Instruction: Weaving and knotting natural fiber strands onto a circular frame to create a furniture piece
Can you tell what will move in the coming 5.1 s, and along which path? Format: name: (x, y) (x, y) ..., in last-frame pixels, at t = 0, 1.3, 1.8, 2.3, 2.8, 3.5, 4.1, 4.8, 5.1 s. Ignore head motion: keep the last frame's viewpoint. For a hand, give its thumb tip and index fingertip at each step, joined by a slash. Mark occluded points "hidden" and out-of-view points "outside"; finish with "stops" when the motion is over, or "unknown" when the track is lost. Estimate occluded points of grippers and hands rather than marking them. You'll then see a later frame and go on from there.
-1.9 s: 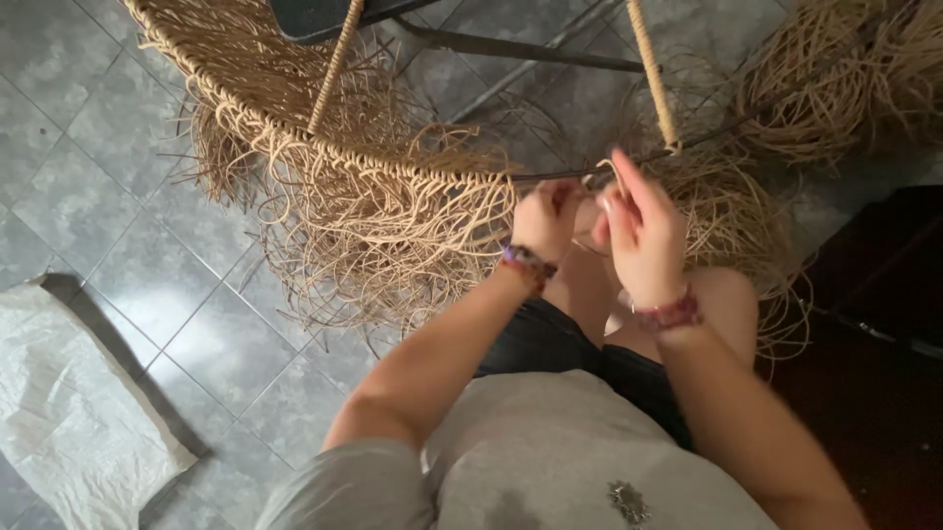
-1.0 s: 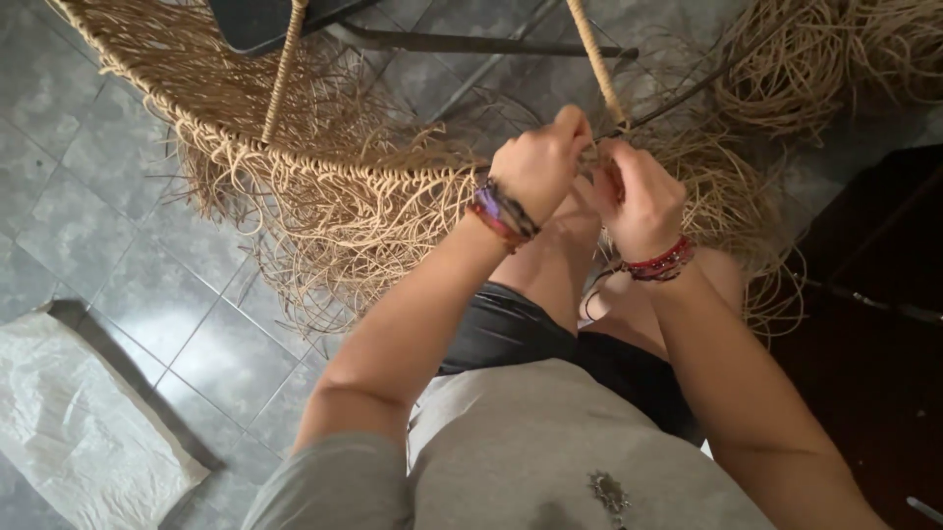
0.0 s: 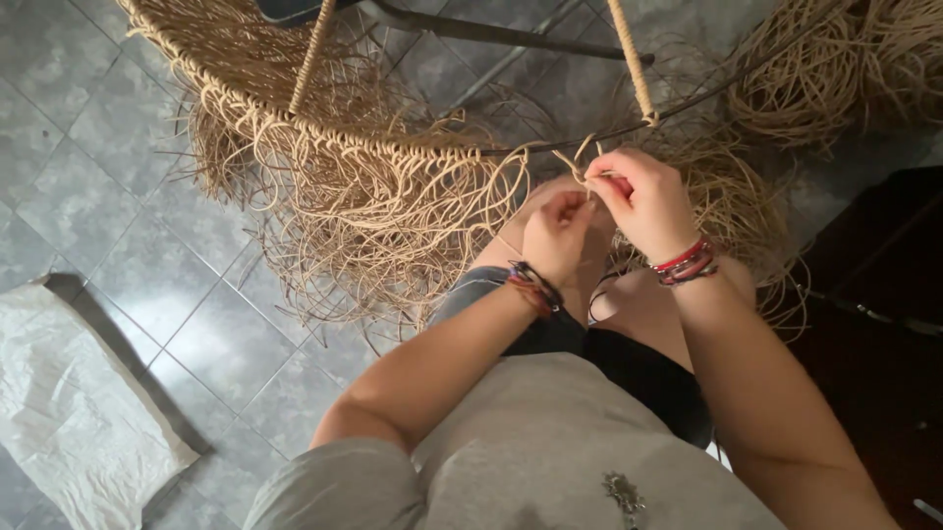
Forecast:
long tan fiber strand: (579, 174) (569, 209) (573, 200) (549, 203) (516, 236) (496, 231) (534, 257) (516, 296) (524, 283)
left hand: (593, 205)/(590, 203) (521, 281)/(526, 296) (573, 227)/(551, 189) (546, 215)/(549, 250) (550, 265)/(536, 286) (566, 196)/(577, 205) (602, 259)/(608, 261) (578, 190)/(569, 178) (579, 240)/(577, 241)
right hand: (588, 177)/(587, 169) (595, 155)/(590, 161) (593, 158)/(587, 163) (560, 171)/(554, 174) (564, 170)/(561, 168) (559, 168)/(553, 167) (567, 166)/(561, 164) (560, 169)/(555, 165) (557, 170)/(553, 166)

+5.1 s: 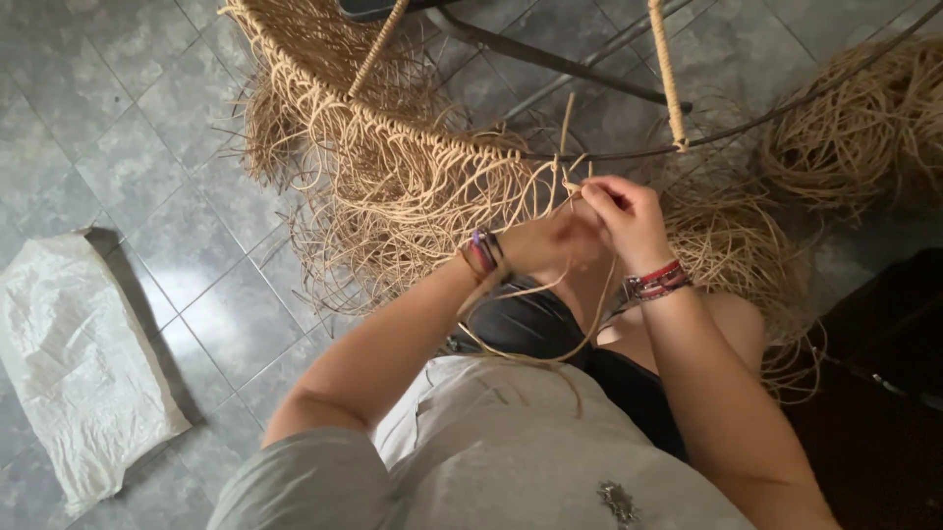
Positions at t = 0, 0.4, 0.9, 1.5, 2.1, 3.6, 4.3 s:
long tan fiber strand: (538, 290) (517, 296) (460, 303) (457, 253) (433, 252) (516, 200) (516, 191)
left hand: (596, 254)/(594, 257) (582, 234)/(571, 210) (516, 192)/(515, 166) (473, 65)/(497, 113) (499, 125)/(548, 146) (514, 227)/(509, 221) (381, 139)/(355, 115)
right hand: (584, 186)/(581, 183) (566, 186)/(562, 183) (522, 192)/(510, 194) (552, 201)/(552, 203) (559, 224)/(540, 235) (529, 171)/(528, 152) (567, 175)/(589, 178)

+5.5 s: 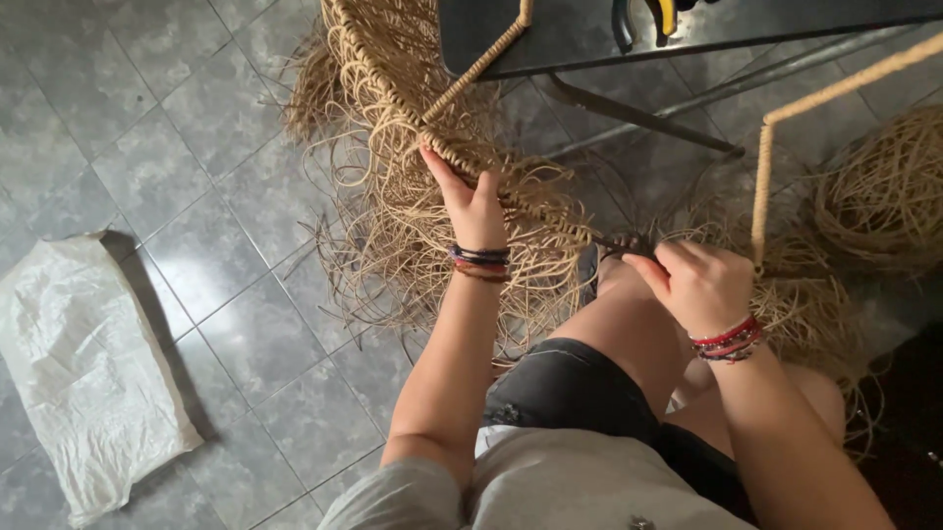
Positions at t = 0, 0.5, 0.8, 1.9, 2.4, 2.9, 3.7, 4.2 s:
long tan fiber strand: hidden hidden hidden hidden (896, 347) (837, 496) (869, 446) (867, 468)
left hand: (495, 173)/(422, 146) (523, 240)/(517, 226) (538, 258)/(534, 255) (842, 357)/(837, 389) (825, 376)/(824, 366) (918, 447)/(919, 463) (942, 435)/(937, 445) (829, 464)/(802, 444)
right hand: (632, 259)/(673, 274) (599, 254)/(599, 238) (587, 241)/(583, 228) (855, 380)/(847, 369) (901, 346)/(903, 337) (820, 528)/(815, 513) (852, 460)/(823, 452) outside

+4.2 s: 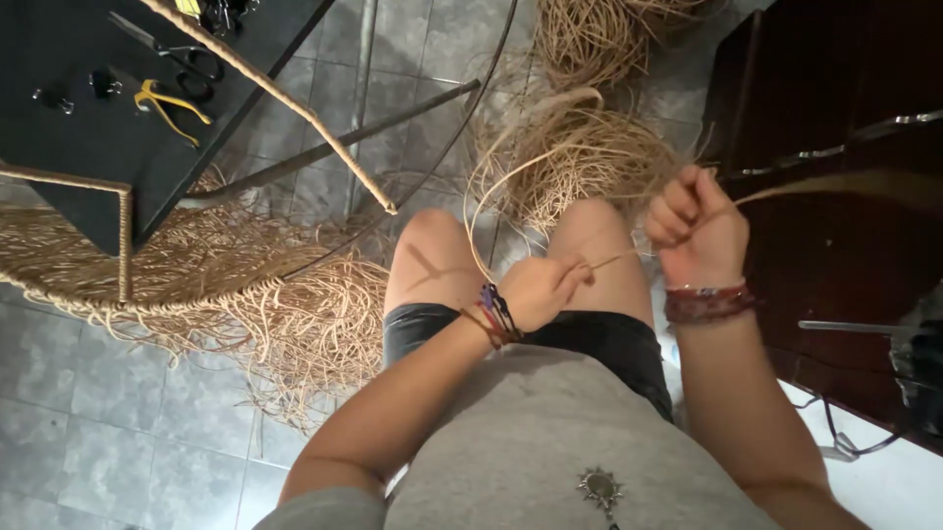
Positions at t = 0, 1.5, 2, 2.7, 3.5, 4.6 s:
long tan fiber strand: (619, 256) (575, 240) (542, 253) (557, 168) (505, 277) (397, 284)
left hand: (596, 276)/(587, 273) (568, 252)/(577, 240) (551, 211)/(580, 211) (527, 221)/(551, 205) (494, 231)/(412, 162) (328, 362)/(329, 353)
right hand: (701, 170)/(683, 176) (565, 248)/(557, 243) (550, 254)/(542, 279) (595, 199)/(577, 212) (535, 245)/(534, 258) (454, 269)/(465, 269)

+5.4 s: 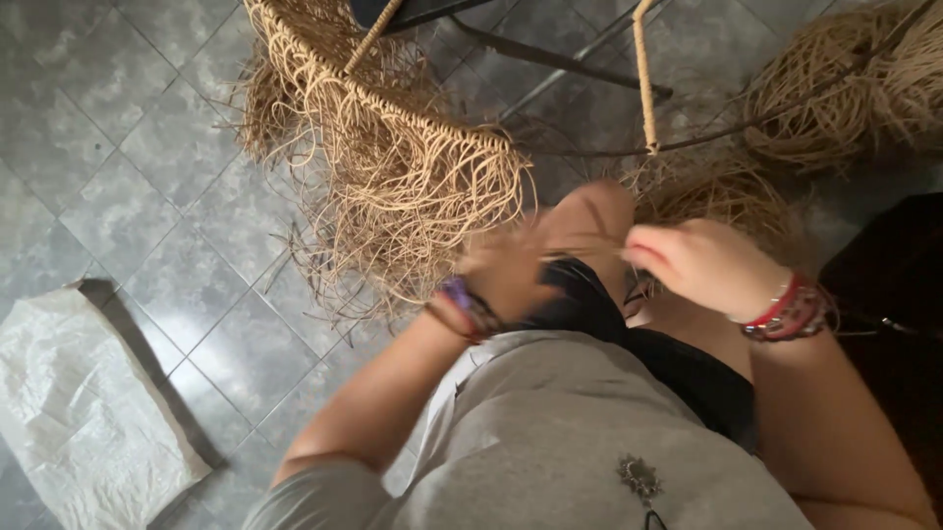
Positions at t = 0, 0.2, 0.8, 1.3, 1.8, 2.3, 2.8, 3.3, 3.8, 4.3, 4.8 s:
long tan fiber strand: (589, 247) (583, 239) (603, 243) (574, 229) (556, 155) (578, 155) (590, 179) (580, 166) (573, 181) (573, 197) (561, 207)
left hand: (541, 280)/(536, 234) (579, 240)/(575, 221) (599, 250)/(585, 239) (533, 239)/(533, 237) (542, 234)/(555, 213) (569, 185)/(558, 185) (584, 176)/(587, 170) (585, 202)/(584, 183) (585, 218)/(571, 227) (570, 213)/(577, 204) (582, 267)/(588, 271)
right hand: (635, 255)/(637, 256) (636, 248)/(647, 254) (653, 249)/(630, 251) (639, 239)/(622, 232) (627, 146)/(603, 137) (578, 174)/(590, 122) (596, 202)/(596, 194) (594, 185)/(594, 183) (590, 191)/(586, 183) (584, 182)/(580, 173) (592, 173)/(584, 167)

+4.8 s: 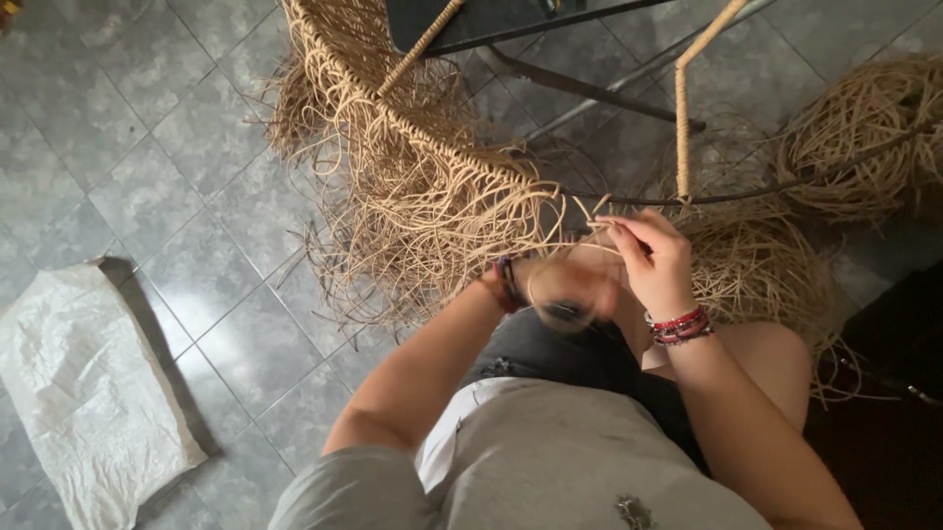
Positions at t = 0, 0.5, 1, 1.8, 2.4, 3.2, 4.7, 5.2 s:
round metal frame with woven fiber: (433, 144) (433, 144) (433, 144) (433, 144) (433, 144) (433, 144) (425, 132) (424, 173)
long tan fiber strand: (575, 250) (565, 307) (560, 260) (553, 274) (551, 273) (545, 225) (518, 232) hidden
left hand: (590, 310)/(597, 314) (605, 252)/(610, 260) (572, 288)/(573, 308) (547, 293)/(544, 292) (535, 296)/(533, 302) (563, 143)/(562, 146) (496, 266)/(511, 252) (695, 331)/(712, 331)
right hand: (609, 223)/(602, 216) (595, 229)/(597, 227) (594, 233)/(589, 223) (577, 233)/(572, 221) (571, 233)/(567, 221) (580, 237)/(575, 238) (539, 196)/(528, 162) (700, 331)/(694, 302)

